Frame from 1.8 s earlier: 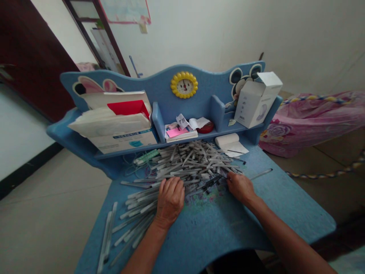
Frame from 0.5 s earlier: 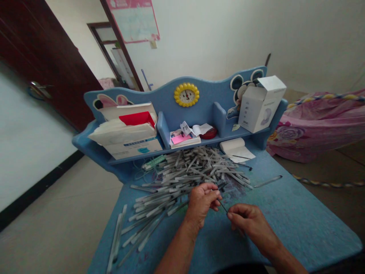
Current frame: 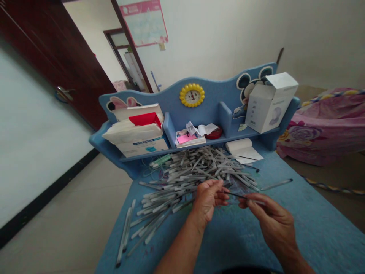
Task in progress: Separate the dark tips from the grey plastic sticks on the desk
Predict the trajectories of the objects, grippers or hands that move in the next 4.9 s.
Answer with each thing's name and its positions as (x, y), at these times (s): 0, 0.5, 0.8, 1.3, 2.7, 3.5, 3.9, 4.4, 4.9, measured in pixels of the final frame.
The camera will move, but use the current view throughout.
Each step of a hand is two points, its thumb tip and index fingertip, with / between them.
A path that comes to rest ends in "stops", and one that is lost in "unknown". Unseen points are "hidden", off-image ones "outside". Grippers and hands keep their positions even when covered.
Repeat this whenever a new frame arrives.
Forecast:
thin black ink refill: (238, 196) (243, 204) (245, 205) (239, 187) hidden hidden hidden hidden hidden
grey plastic pen barrel: hidden hidden hidden (207, 196) (203, 206) (190, 200) (190, 201) (196, 202) (206, 206)
small dark pen tip: hidden hidden hidden hidden hidden hidden hidden (216, 195) (211, 207)
left hand: (222, 179)/(222, 184) (207, 170)/(206, 176) (205, 163)/(206, 168) (215, 197)/(217, 190) (206, 209)/(210, 204) (191, 195)/(196, 192) (193, 196)/(197, 194) (201, 204)/(205, 205) (206, 211)/(210, 208)
right hand: (247, 204)/(248, 198) (256, 203)/(255, 202) (259, 204)/(258, 203) (260, 186)/(261, 186) (215, 202)/(215, 193) (230, 191)/(228, 190) (229, 192)/(230, 188) (217, 198)/(218, 197) (213, 210)/(213, 211)

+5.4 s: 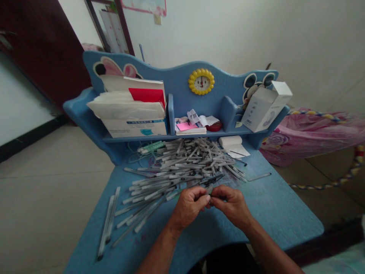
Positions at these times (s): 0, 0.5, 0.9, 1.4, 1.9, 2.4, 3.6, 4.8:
grey plastic pen barrel: (208, 193) (210, 196) (210, 199) (213, 202) (213, 206) (214, 204) (214, 204) (211, 194)
small dark pen tip: (212, 196) (219, 188) (221, 191) hidden hidden hidden hidden hidden
left hand: (210, 198)/(210, 203) (213, 202)/(213, 211) (214, 204)/(214, 213) (215, 208)/(214, 218) (215, 212)/(215, 222) (213, 210)/(214, 218) (214, 209)/(214, 216) (208, 197)/(209, 203)
right hand: (211, 199)/(212, 203) (221, 192)/(219, 190) (225, 193)/(219, 194) (224, 196)/(223, 203) (224, 203)/(224, 208) (222, 197)/(226, 206) (221, 201)/(224, 205) (220, 184)/(228, 198)

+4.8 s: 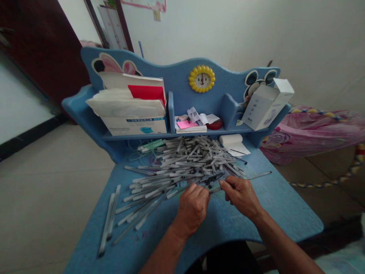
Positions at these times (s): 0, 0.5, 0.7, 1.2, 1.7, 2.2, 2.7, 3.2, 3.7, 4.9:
grey plastic pen barrel: (212, 192) (190, 181) (185, 179) (179, 177) (190, 180) (191, 182) (195, 183) (197, 182) (220, 190) (274, 182)
translucent pen cap: hidden hidden hidden (210, 177) (211, 184) (208, 188) (205, 197) (205, 195) (215, 209) (260, 190)
left hand: (208, 195)/(209, 201) (194, 180)/(193, 180) (189, 177)/(187, 175) (184, 175)/(181, 174) (192, 178)/(187, 177) (194, 180)/(189, 178) (197, 183)/(195, 183) (198, 184)/(196, 184) (213, 193)/(212, 194) (250, 169)/(249, 164)
right hand: (221, 182)/(228, 196) (209, 170)/(211, 172) (204, 171)/(207, 170) (208, 179)/(210, 181) (211, 188)/(212, 187) (207, 192)/(208, 193) (206, 203)/(210, 211) (204, 201)/(208, 209) (217, 199)/(216, 186) (276, 173)/(277, 175)

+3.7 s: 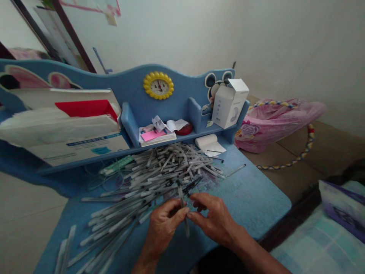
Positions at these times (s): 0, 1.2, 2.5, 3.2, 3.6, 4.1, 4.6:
grey plastic pen barrel: (184, 211) (245, 180) (238, 171) (240, 173) stops
grey pen with dark tip: (236, 170) (236, 170) (236, 170) hidden hidden (227, 225) (222, 233)
translucent pen cap: (187, 229) (237, 189) (231, 174) hidden hidden (232, 179) (232, 179)
left hand: (187, 210)/(186, 210) (227, 169)/(226, 164) (212, 207)/(215, 198) (191, 194)/(193, 190) (187, 193)/(189, 190) (183, 184)/(186, 182) (172, 192)/(175, 190)
right hand: (190, 217)/(189, 201) (248, 169)/(251, 169) (242, 166)/(239, 164) (234, 167)/(232, 168) (229, 176)/(229, 180) (226, 222)/(227, 226) (216, 225)/(215, 226)

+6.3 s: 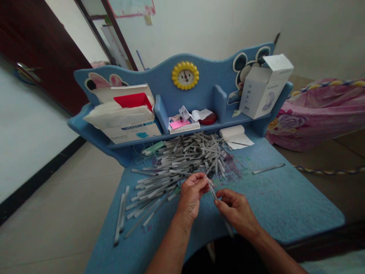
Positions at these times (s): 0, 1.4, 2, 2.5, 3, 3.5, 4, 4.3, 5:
grey pen with dark tip: (222, 210) (216, 205) (219, 204) (273, 174) stops
translucent pen cap: (212, 189) (209, 192) (210, 189) (237, 181) (259, 175) stops
left hand: (208, 178)/(205, 177) (206, 184)/(206, 186) (206, 182)/(204, 181) (202, 180)/(203, 183) (194, 179)/(196, 180) (193, 179)/(194, 180) (192, 180)/(193, 180) (194, 180)/(194, 179) (190, 167)/(189, 164)
right hand: (216, 201)/(215, 202) (210, 198)/(212, 208) (215, 199)/(218, 208) (273, 176)/(276, 181) (272, 175)/(269, 174) (234, 186)/(232, 185) (222, 191)/(221, 193) (222, 192)/(220, 195) (224, 195)/(221, 196)

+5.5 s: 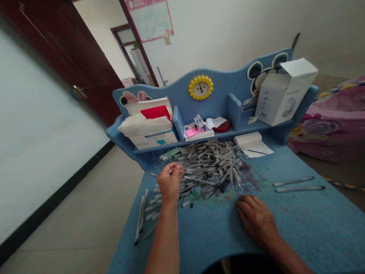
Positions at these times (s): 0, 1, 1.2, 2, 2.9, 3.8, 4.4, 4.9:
grey plastic pen barrel: hidden hidden hidden hidden (232, 170) (225, 176) (223, 180) (207, 179)
left hand: (179, 166)/(178, 164) (194, 167)/(195, 166) (207, 171)/(208, 171) (223, 177)/(225, 176) (223, 172)/(223, 173) (225, 181)/(226, 182) (224, 189)/(223, 189) (211, 191)/(210, 187)
right hand: (241, 207)/(237, 206) (240, 207)/(237, 207) (240, 206)/(237, 206) (241, 204)/(238, 205) (242, 203)/(238, 205) (241, 206)/(238, 207) (245, 202)/(241, 203) (242, 190)/(238, 191)

